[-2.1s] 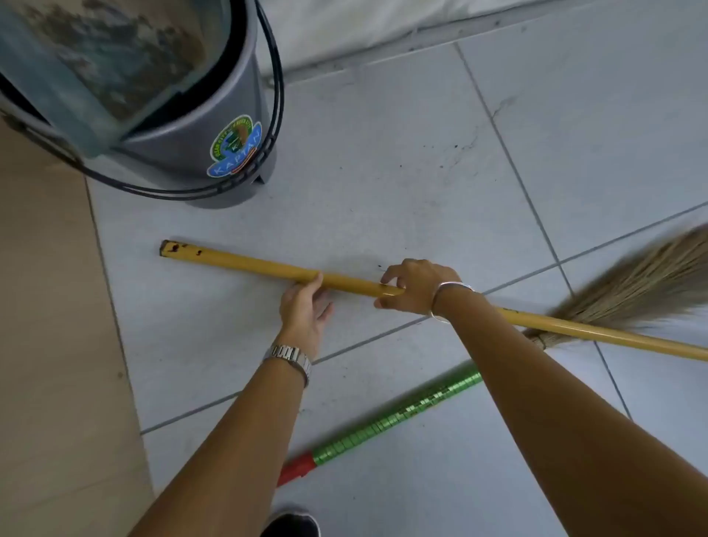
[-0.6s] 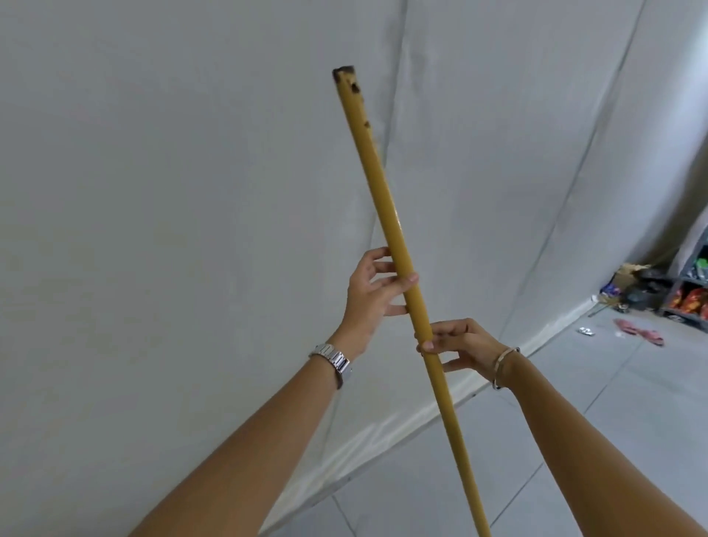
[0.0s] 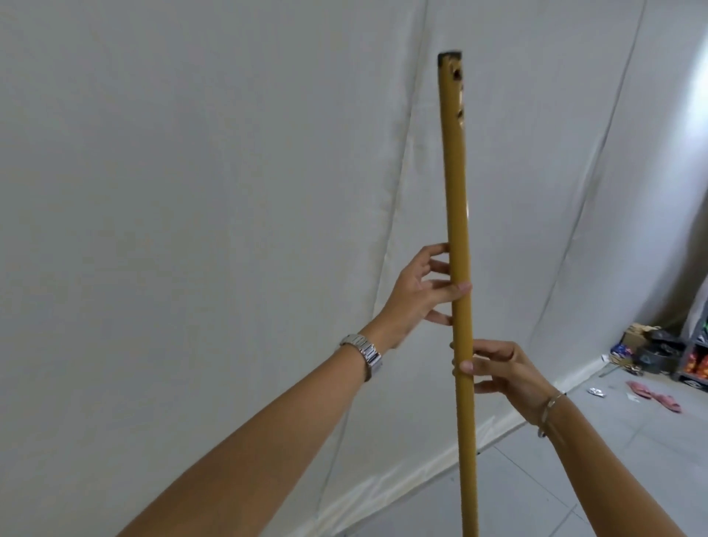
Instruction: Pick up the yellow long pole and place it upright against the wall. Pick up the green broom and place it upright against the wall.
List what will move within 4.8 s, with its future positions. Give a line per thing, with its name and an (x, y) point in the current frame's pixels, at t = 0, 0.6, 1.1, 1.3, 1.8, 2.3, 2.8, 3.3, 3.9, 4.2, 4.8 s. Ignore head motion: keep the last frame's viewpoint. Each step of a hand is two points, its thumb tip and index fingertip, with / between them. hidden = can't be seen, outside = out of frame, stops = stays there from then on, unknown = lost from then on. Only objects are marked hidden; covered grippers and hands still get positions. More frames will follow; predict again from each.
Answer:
yellow long pole mop with blue head: (466, 410) (249, 355) outside outside outside outside outside outside outside stops
left hand: (468, 285)/(459, 249) (301, 95)/(298, 56) outside outside outside outside outside outside outside (22, 293)/(9, 252) (282, 502)/(266, 473)
right hand: (462, 371)/(448, 352) (260, 233)/(261, 216) outside outside outside outside outside outside outside (78, 300)/(109, 268) (304, 485)/(314, 452)

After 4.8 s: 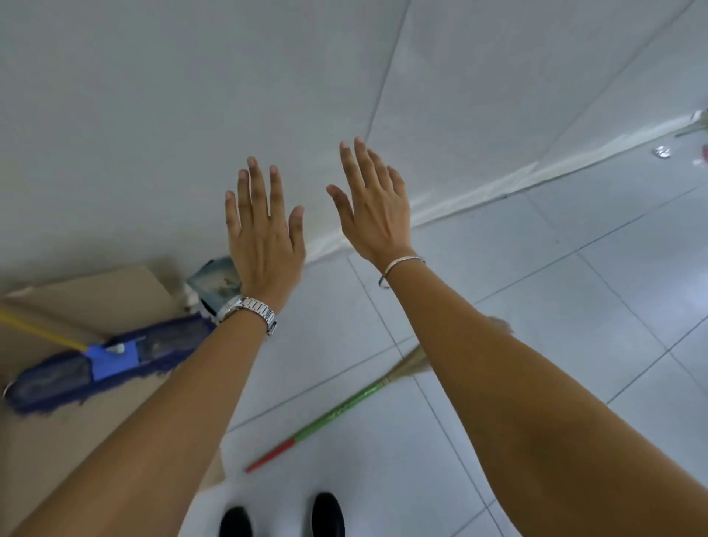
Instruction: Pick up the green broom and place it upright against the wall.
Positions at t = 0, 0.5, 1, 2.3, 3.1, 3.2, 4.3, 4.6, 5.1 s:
straw broom with green and red handle: (382, 383) (382, 383) (382, 383) (316, 296) outside outside outside outside outside
left hand: (297, 205)/(270, 165) (313, 365)/(299, 353) (293, 443)/(291, 455) (229, 194)/(217, 186) unknown
right hand: (330, 188)/(345, 146) (330, 353)/(330, 332) (320, 431)/(314, 420) (274, 257)/(269, 236) unknown

